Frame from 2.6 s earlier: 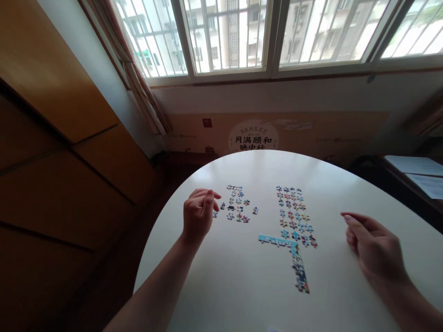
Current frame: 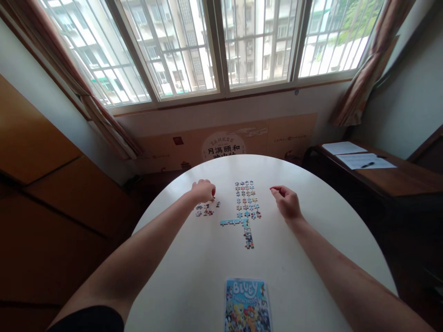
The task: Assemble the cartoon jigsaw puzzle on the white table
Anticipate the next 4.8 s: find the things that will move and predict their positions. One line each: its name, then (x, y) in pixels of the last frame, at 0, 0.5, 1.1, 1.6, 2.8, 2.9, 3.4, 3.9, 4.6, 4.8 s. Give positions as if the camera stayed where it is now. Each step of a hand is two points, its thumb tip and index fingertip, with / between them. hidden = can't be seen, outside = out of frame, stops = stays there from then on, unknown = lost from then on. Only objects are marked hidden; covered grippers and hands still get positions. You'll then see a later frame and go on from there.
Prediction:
dark multicolored jigsaw piece: (213, 198) (226, 199) (228, 218) (233, 225) (258, 236) (263, 240) (257, 255) (255, 253) stops
left hand: (214, 201)/(213, 198) (227, 200)/(222, 202) (228, 222)/(223, 225) (233, 229)/(228, 229) (241, 241)/(241, 243) (242, 245)/(243, 248) (242, 246)/(249, 242) (245, 252)/(252, 251) stops
right hand: (271, 188)/(270, 190) (271, 188)/(270, 190) (247, 221)/(241, 218) (239, 231)/(233, 230) (260, 240)/(257, 241) (267, 246)/(264, 246) (261, 259)/(257, 257) (259, 255)/(253, 253) (258, 253)/(253, 251) (260, 251)/(253, 249)

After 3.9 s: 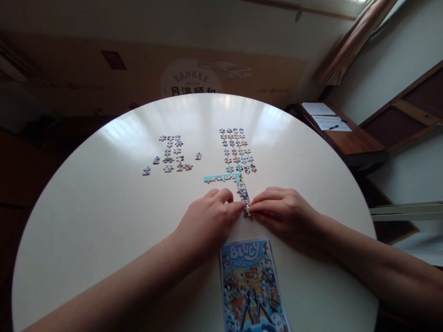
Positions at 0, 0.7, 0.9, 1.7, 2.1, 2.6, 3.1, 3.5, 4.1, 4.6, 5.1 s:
left hand: (237, 213)/(243, 211) (240, 212)/(244, 211) (238, 212)/(247, 209) (234, 211)/(249, 207) (233, 208)/(250, 206) (215, 203)/(228, 203) (217, 213)/(220, 222) (217, 216)/(219, 227) (101, 137)/(118, 124) (92, 151)/(100, 134) (132, 167)/(134, 167)
right hand: (256, 215)/(248, 214) (255, 213)/(247, 212) (257, 211)/(248, 209) (262, 209)/(255, 209) (263, 210)/(256, 211) (266, 192)/(258, 191) (272, 185)/(265, 183) (275, 181)/(269, 179) (279, 164)/(278, 151) (274, 166)/(272, 154) (273, 165)/(269, 156)

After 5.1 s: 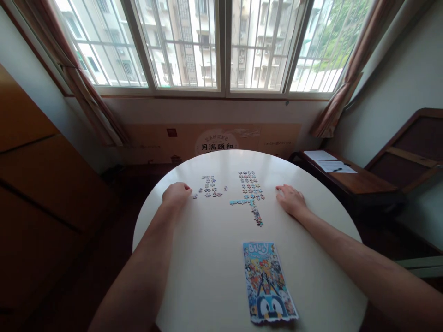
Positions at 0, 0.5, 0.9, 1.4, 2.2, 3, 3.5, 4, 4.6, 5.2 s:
pale blue and white jigsaw piece: (208, 182) (208, 182) (208, 182) (208, 182) (206, 181) (196, 185) (192, 188) (189, 190) (189, 190) (198, 179)
left hand: (190, 192)/(190, 193) (194, 192)/(193, 194) (196, 184)/(195, 183) (195, 188)/(198, 186) (206, 184)/(205, 181) (191, 186)/(194, 183) (191, 188)/(189, 187) (187, 188)/(186, 189) (186, 189)/(187, 189) (202, 181)/(199, 181)
right hand: (279, 194)/(277, 189) (279, 194)/(277, 188) (279, 194)/(277, 189) (279, 195)/(277, 189) (278, 195)/(276, 189) (279, 195)/(276, 189) (279, 196)/(275, 191) (279, 197)/(274, 195) stops

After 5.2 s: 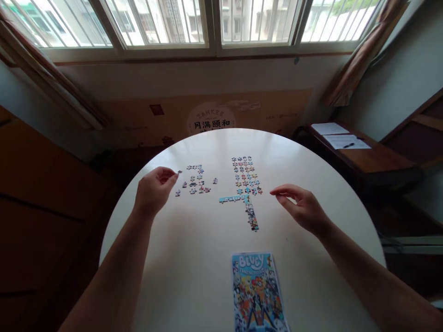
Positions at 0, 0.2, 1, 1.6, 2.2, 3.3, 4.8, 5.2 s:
pale blue and white jigsaw piece: (179, 172) (235, 204) (253, 230) (255, 231) (258, 230) stops
left hand: (180, 178)/(178, 178) (231, 208)/(228, 204) (253, 231)/(252, 227) (255, 232)/(252, 228) (245, 229)/(255, 228) (250, 231)/(258, 230) (242, 229)/(258, 231) (243, 228)/(258, 231)
right hand: (276, 196)/(271, 195) (270, 213)/(265, 210) (263, 233)/(257, 233) (262, 236)/(258, 237) (266, 233)/(262, 236) (263, 234)/(259, 235) (264, 230)/(263, 230) (262, 230)/(263, 229)

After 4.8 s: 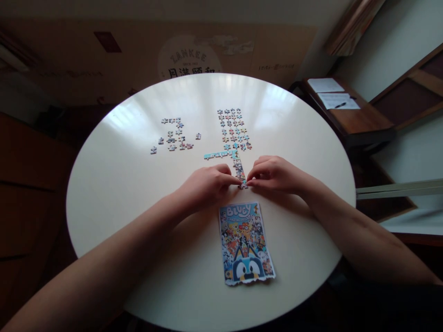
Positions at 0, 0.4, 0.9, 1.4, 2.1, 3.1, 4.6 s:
left hand: (225, 185)/(243, 186) (227, 184)/(243, 186) (203, 166)/(215, 167) (206, 170)/(213, 176) (202, 168)/(209, 174) (203, 176)/(211, 181) (205, 173)/(212, 179)
right hand: (249, 184)/(247, 185) (247, 185)/(248, 183) (248, 172)/(249, 174) (253, 158)/(255, 162) (252, 152)/(255, 157) (254, 160)/(256, 164) (277, 142)/(280, 169)

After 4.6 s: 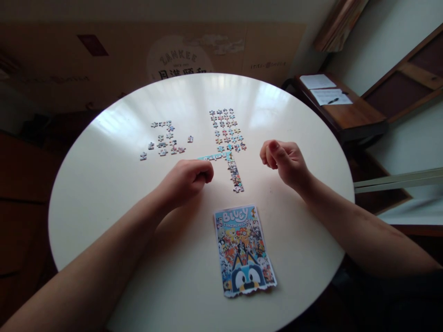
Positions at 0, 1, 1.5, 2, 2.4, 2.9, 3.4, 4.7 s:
blue patterned jigsaw edge piece: (143, 156) (143, 156) (143, 156) (143, 156) (143, 156) (143, 156) hidden (135, 166)
left hand: (198, 178)/(206, 184) (196, 183)/(205, 192) (198, 191)/(206, 198) (202, 191)/(207, 199) (202, 192)/(208, 200) (175, 172)/(187, 178) (131, 158)/(129, 154) (130, 172)/(135, 169)
right hand: (272, 143)/(276, 170) (264, 158)/(279, 178) (257, 152)/(261, 180) (260, 155)/(265, 184) (263, 156)/(268, 182) (263, 156)/(268, 182) (262, 157)/(267, 183) (259, 161)/(265, 184)

